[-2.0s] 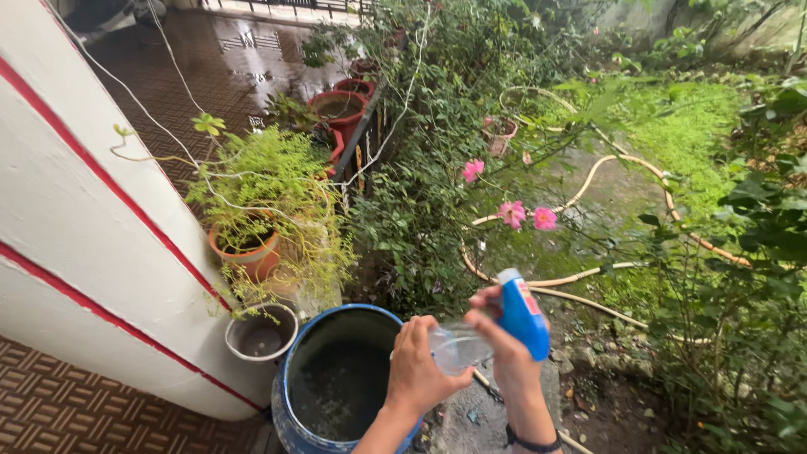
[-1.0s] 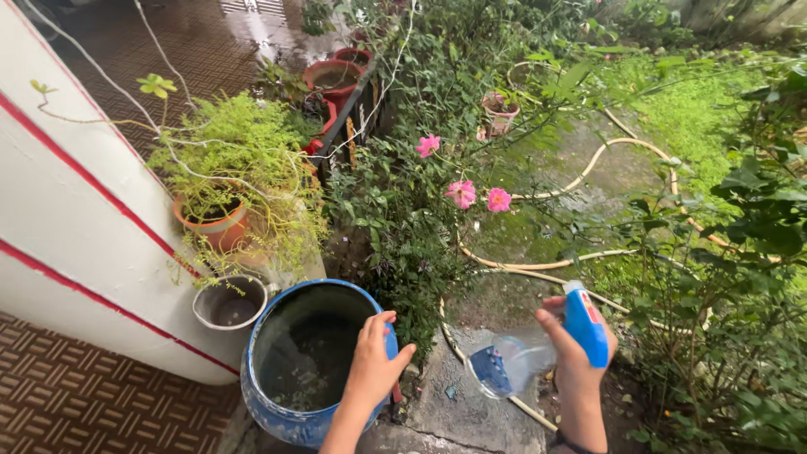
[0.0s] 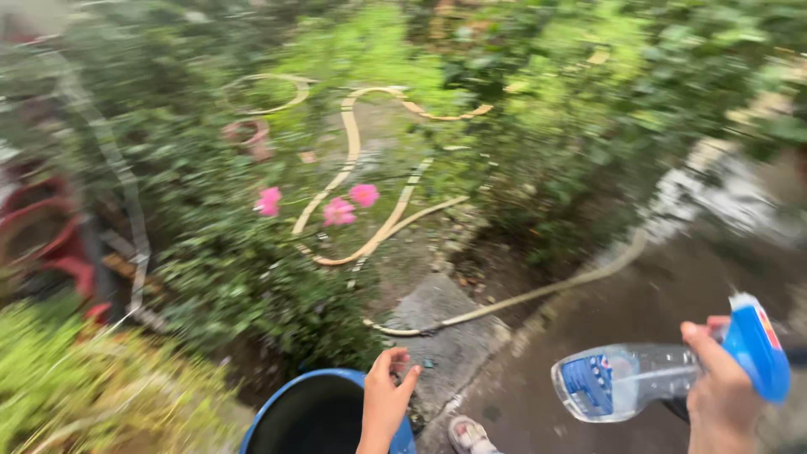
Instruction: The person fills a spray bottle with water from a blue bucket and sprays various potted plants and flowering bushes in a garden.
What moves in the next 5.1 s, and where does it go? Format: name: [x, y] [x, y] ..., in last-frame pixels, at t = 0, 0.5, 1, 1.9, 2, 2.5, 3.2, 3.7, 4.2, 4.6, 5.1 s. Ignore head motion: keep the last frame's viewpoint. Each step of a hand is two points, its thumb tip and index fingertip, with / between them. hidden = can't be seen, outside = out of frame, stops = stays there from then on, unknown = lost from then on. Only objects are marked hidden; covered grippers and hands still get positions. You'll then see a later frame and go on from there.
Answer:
clear spray bottle with blue trigger head: [671, 371] [744, 391] [741, 335] outside outside outside outside outside outside outside outside
left hand: [419, 367]/[407, 351] [470, 325]/[461, 307] [721, 289]/[726, 265] outside outside outside outside/[798, 260] outside outside [802, 262]/outside [801, 272]/outside
right hand: [684, 328]/[716, 321] [767, 343]/outside [719, 321]/[719, 280] [803, 297]/[779, 251] [799, 296]/[784, 252] outside [787, 286]/[784, 260] [793, 299]/[783, 259] [790, 296]/[776, 266] [788, 303]/[759, 254] [780, 308]/[757, 270]

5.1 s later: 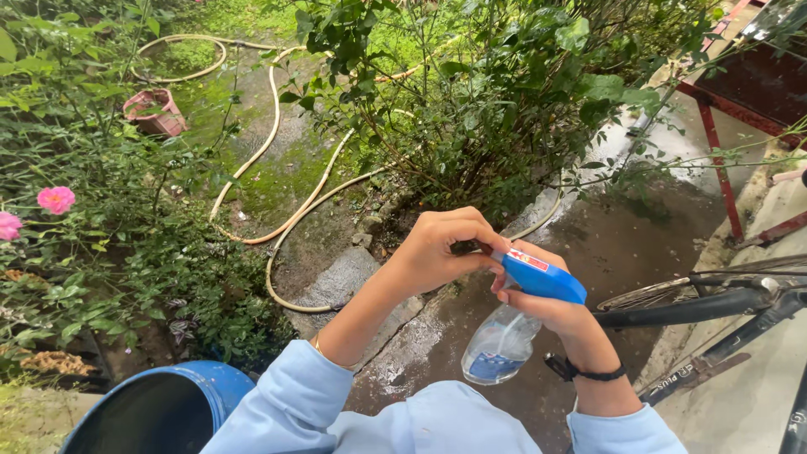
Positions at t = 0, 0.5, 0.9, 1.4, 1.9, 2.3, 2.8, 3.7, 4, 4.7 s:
clear spray bottle with blue trigger head: [517, 313] [498, 309] [425, 314] [331, 327] [273, 349] [254, 358] [255, 357] [278, 355] [297, 349] [279, 347]
left hand: [493, 265]/[502, 244] [462, 271]/[472, 246] [387, 268]/[388, 255] [283, 274]/[298, 290] [218, 292]/[244, 312] [199, 295]/[226, 314] [207, 307]/[230, 303] [233, 290]/[258, 292] [222, 300]/[245, 290] [241, 290]/[255, 303]
right hand: [503, 296]/[493, 256] [480, 303]/[465, 257] [426, 309]/[405, 280] [323, 321]/[307, 299] [261, 344]/[251, 319] [244, 353]/[235, 326] [252, 346]/[245, 316] [271, 343]/[266, 310] [282, 335]/[280, 308] [266, 341]/[256, 310]

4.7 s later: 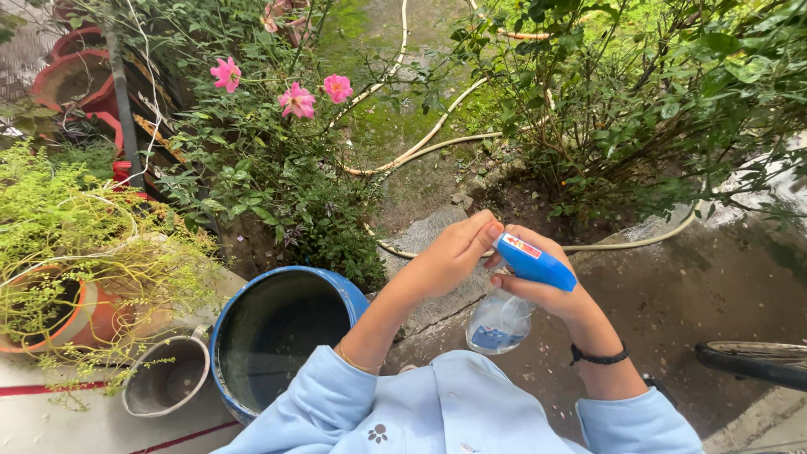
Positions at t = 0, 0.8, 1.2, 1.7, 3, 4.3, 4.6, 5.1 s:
clear spray bottle with blue trigger head: [514, 294] [511, 287] [524, 295] [526, 299] [502, 297] [491, 202] [487, 212] [497, 201]
left hand: [498, 228]/[492, 243] [500, 219]/[494, 245] [503, 247]/[501, 243] [506, 256]/[513, 233] [389, 209]/[428, 196] [350, 196]/[361, 182] [431, 187]/[433, 174] [458, 192]/[453, 171]
right hand: [494, 284]/[491, 250] [493, 284]/[491, 249] [512, 285]/[502, 255] [517, 287]/[508, 254] [492, 280]/[495, 253] [468, 181]/[469, 164] [459, 218]/[447, 196] [476, 213]/[465, 193]

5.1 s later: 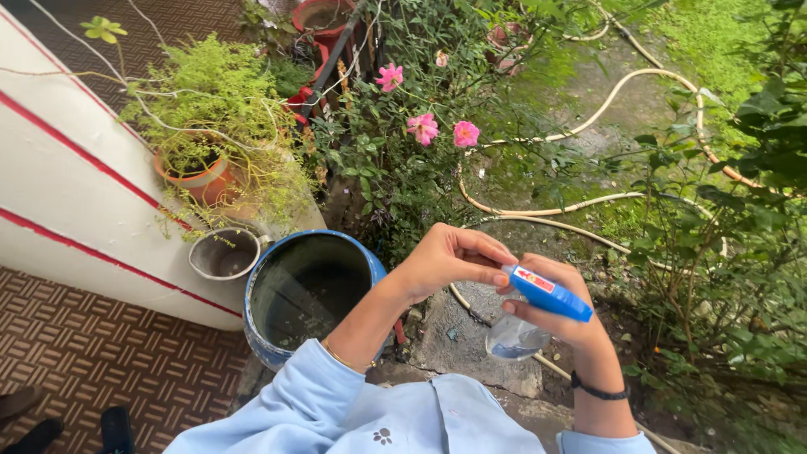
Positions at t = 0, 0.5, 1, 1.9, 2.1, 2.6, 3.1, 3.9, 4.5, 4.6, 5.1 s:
clear spray bottle with blue trigger head: [530, 315] [521, 299] [502, 306] [507, 299] [499, 300] [483, 305] [478, 289] [474, 298] [483, 285] [484, 285] [472, 294]
left hand: [496, 281]/[507, 261] [497, 257]/[498, 201] [489, 250]/[501, 234] [477, 244]/[494, 223] [477, 251]/[493, 235] [468, 249]/[476, 249] [464, 238]/[456, 257] [451, 237]/[462, 228] [460, 235]/[467, 232] [455, 232]/[467, 231] [453, 245]/[466, 232]
right hand: [506, 311]/[508, 287] [511, 275]/[517, 266] [493, 286]/[492, 254] [497, 271]/[504, 255] [479, 281]/[490, 262] [466, 290]/[468, 261] [457, 287]/[460, 264] [452, 278]/[458, 265] [465, 275]/[468, 263] [465, 277]/[466, 263] [452, 284]/[456, 260]

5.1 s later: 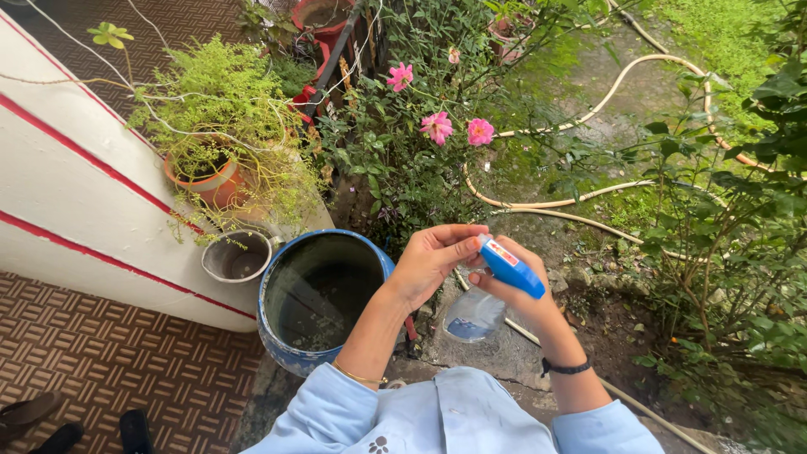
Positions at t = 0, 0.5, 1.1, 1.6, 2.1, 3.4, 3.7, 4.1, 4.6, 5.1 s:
clear spray bottle with blue trigger head: [492, 291] [495, 295] [500, 295] [492, 299] [447, 282] [233, 300] [201, 285] [167, 281] [133, 321] [159, 332]
left hand: [471, 243]/[482, 229] [473, 240]/[479, 238] [487, 243]/[473, 232] [467, 296]/[467, 252] [464, 292]/[435, 258] [228, 289]/[236, 269] [175, 263]/[185, 251] [172, 257]/[170, 239] [146, 287]/[135, 289] [172, 297]/[159, 293]
right hand: [471, 282]/[473, 258] [472, 288]/[477, 266] [478, 287]/[485, 269] [479, 266]/[490, 256] [411, 289]/[432, 265] [254, 347]/[246, 287] [234, 330]/[229, 285] [175, 319]/[178, 274] [258, 316]/[278, 297] [280, 279]/[299, 244]

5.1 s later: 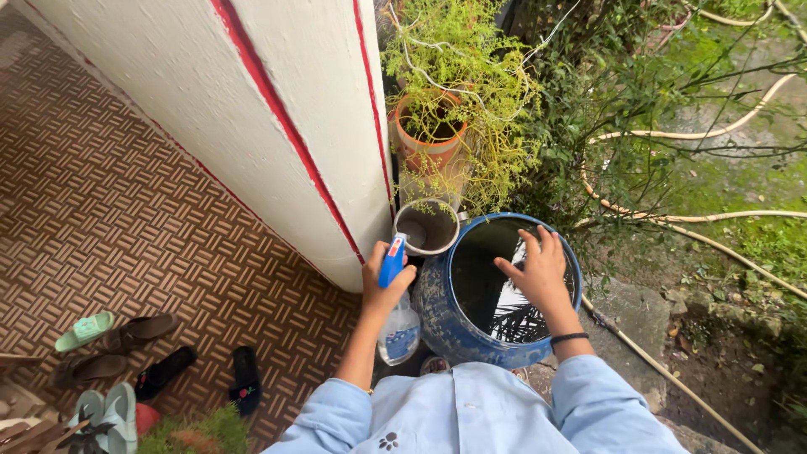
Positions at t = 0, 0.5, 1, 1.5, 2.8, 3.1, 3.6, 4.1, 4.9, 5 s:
clear spray bottle with blue trigger head: [397, 300] [405, 272] [411, 257] [447, 259] [474, 237] [475, 234] [476, 232] [484, 216] [542, 187] [543, 190]
left hand: [411, 266]/[398, 259] [426, 235]/[406, 232] [433, 215]/[412, 216] [476, 223]/[457, 216] [478, 181]/[461, 180] [481, 181]/[459, 180] [477, 181]/[461, 176] [490, 165]/[474, 160] [545, 238]/[503, 178] [550, 239]/[519, 194]
right hand: [497, 263]/[522, 229] [483, 276]/[499, 236] [512, 243]/[531, 203] [517, 242]/[526, 203] [577, 157]/[573, 133] [561, 163]/[556, 147] [555, 170]/[554, 157] [526, 219]/[516, 139] [551, 150]/[538, 128] [548, 152]/[531, 132]

